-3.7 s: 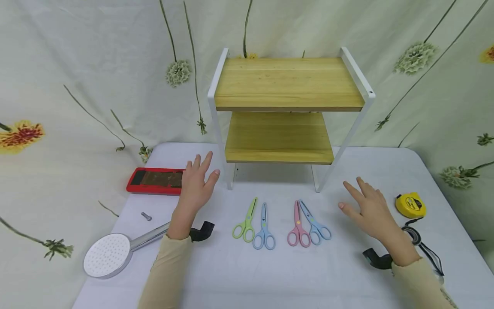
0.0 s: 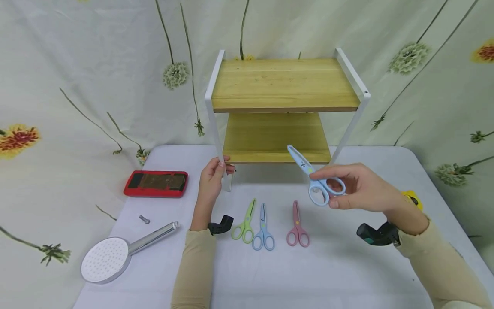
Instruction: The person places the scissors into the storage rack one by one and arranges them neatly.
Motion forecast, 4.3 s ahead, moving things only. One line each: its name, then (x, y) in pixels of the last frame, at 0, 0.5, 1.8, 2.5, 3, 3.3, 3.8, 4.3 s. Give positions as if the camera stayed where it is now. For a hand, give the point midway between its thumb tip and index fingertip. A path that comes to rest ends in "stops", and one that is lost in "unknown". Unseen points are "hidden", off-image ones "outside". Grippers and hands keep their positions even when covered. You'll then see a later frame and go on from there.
light blue scissors: (314, 175) (267, 86) (229, 81) stops
right hand: (309, 193) (255, 101) (215, 87) (218, 89) (218, 89) (218, 89) (233, 88) (285, 157)

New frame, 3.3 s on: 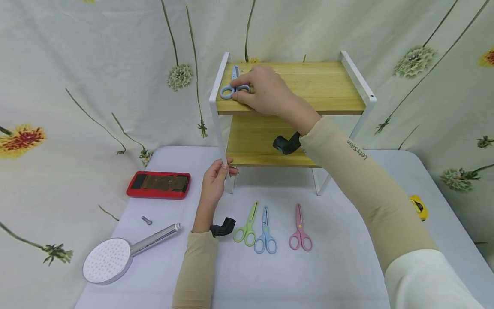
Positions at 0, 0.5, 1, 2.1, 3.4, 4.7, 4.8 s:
pink scissors: (299, 229) (299, 229) (299, 229) (299, 228) (306, 226) (304, 186) (304, 178)
right hand: (222, 91) (238, 90) (289, 160) (292, 233) (294, 234) (295, 201) (295, 193)

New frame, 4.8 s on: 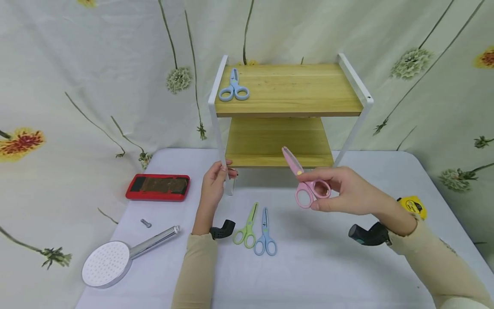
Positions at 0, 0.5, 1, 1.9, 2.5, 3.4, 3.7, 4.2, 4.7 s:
pink scissors: (303, 179) (283, 105) (268, 78) (265, 85) stops
right hand: (294, 194) (272, 119) (250, 89) (250, 94) (249, 95) (278, 118) (277, 161) (259, 219) (252, 235)

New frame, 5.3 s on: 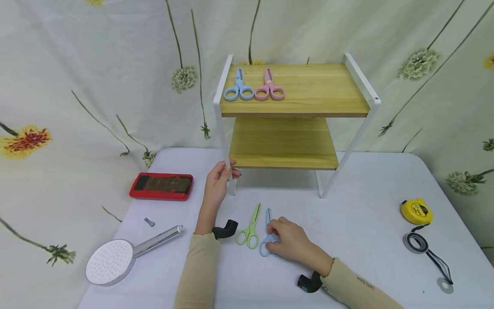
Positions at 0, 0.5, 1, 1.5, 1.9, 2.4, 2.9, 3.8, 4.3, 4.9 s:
light blue scissors: (270, 233) (271, 234) (273, 233) (275, 233) (278, 232) (278, 214) (284, 178) (302, 73) (295, 84) (295, 84)
right hand: (260, 240) (262, 240) (265, 239) (266, 238) (267, 239) (268, 223) (275, 189) (283, 79) (283, 88) (283, 90)

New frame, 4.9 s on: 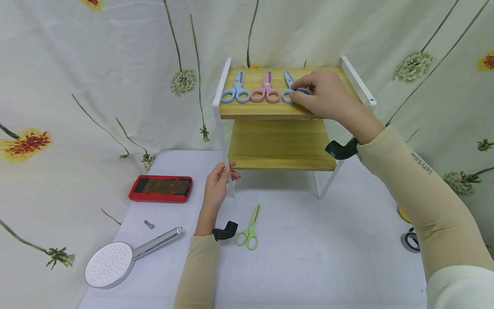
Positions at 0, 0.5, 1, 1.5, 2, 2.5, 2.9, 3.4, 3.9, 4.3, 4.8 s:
light green scissors: (250, 229) (250, 229) (250, 229) (250, 229) (250, 229) (254, 231) (260, 227) (264, 231) (266, 230) (267, 230) (279, 211)
right hand: (280, 92) (283, 89) (286, 148) (251, 208) (240, 225) (240, 238) (249, 233) (253, 236) (254, 235) (255, 235) (266, 215)

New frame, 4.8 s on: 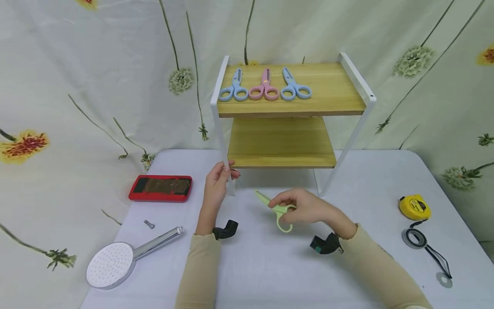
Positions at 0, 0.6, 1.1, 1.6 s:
light green scissors: (279, 209) (316, 103) (325, 76) (319, 84)
right hand: (266, 214) (298, 109) (311, 76) (309, 84)

